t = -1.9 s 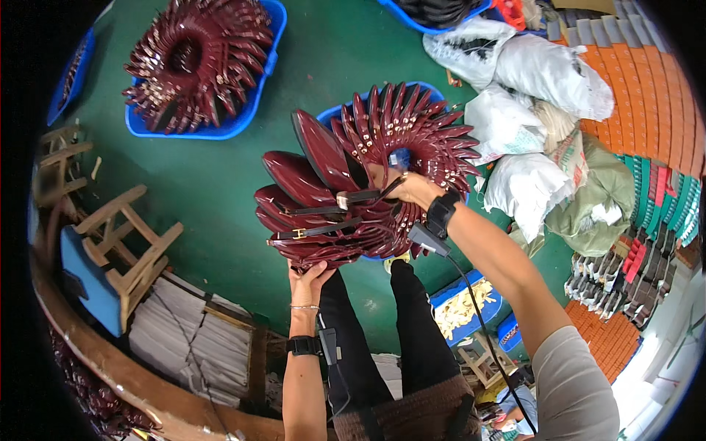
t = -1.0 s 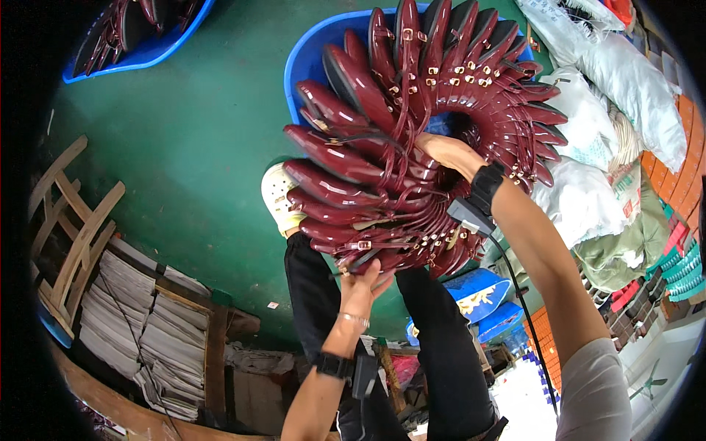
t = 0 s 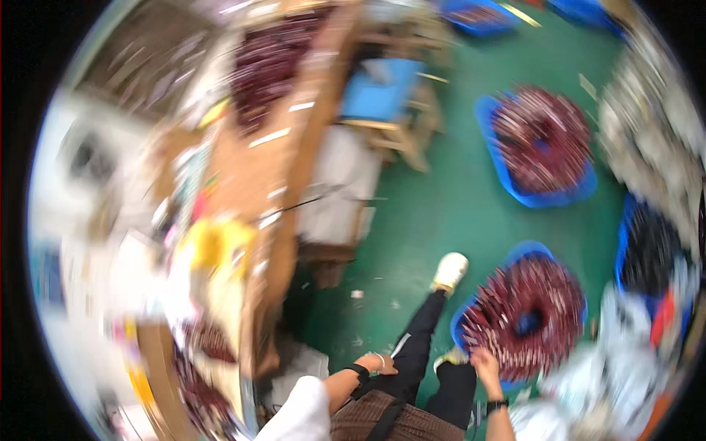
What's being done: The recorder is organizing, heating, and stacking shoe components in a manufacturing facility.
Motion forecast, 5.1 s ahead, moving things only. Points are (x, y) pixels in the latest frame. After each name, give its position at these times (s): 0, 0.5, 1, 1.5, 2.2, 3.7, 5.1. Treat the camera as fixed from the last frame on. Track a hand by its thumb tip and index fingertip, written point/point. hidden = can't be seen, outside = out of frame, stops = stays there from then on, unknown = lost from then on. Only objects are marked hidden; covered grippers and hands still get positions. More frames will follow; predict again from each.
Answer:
stack of five burgundy pointed shoes: (211, 340) (211, 340) (211, 340) (212, 357) (197, 341) (162, 276) (213, 290)
left hand: (395, 372)/(385, 368) (322, 410)/(328, 407) (245, 391)/(251, 389) (243, 391)/(247, 384) (214, 341)/(216, 346) (185, 305)/(179, 291) (172, 303)/(173, 301)
right hand: (469, 358)/(468, 353) (464, 375)/(466, 369) (229, 358)/(246, 345) (240, 364)/(242, 360) (259, 366)/(263, 358) (269, 320)/(271, 307) (275, 339)/(280, 321)

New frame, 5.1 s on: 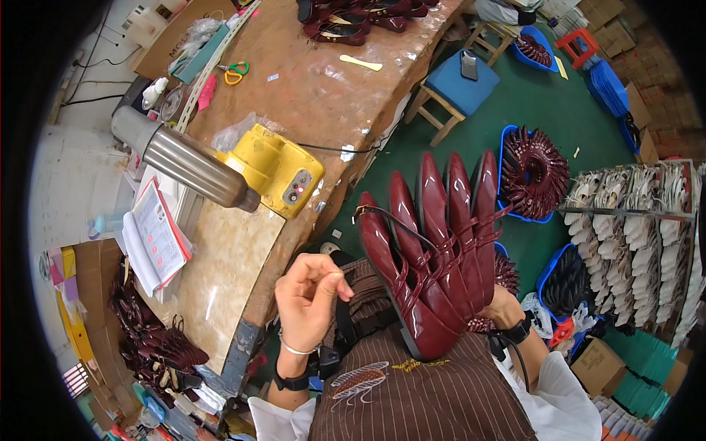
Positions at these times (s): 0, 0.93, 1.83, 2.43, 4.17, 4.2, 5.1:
stack of five burgundy pointed shoes: (434, 258) (436, 259) (418, 232) (353, 210) (287, 255) (286, 256) (311, 224)
left hand: (340, 273)/(338, 268) (350, 273)/(358, 286) (296, 326)/(286, 314) (330, 261)/(321, 244) (294, 324)/(281, 309) (294, 326)/(279, 309) (298, 289)/(287, 273)
right hand: (449, 298)/(437, 281) (464, 302)/(448, 288) (432, 260)/(417, 254) (374, 220)/(354, 228) (315, 286)/(307, 277) (314, 288)/(307, 279) (331, 235)/(318, 241)

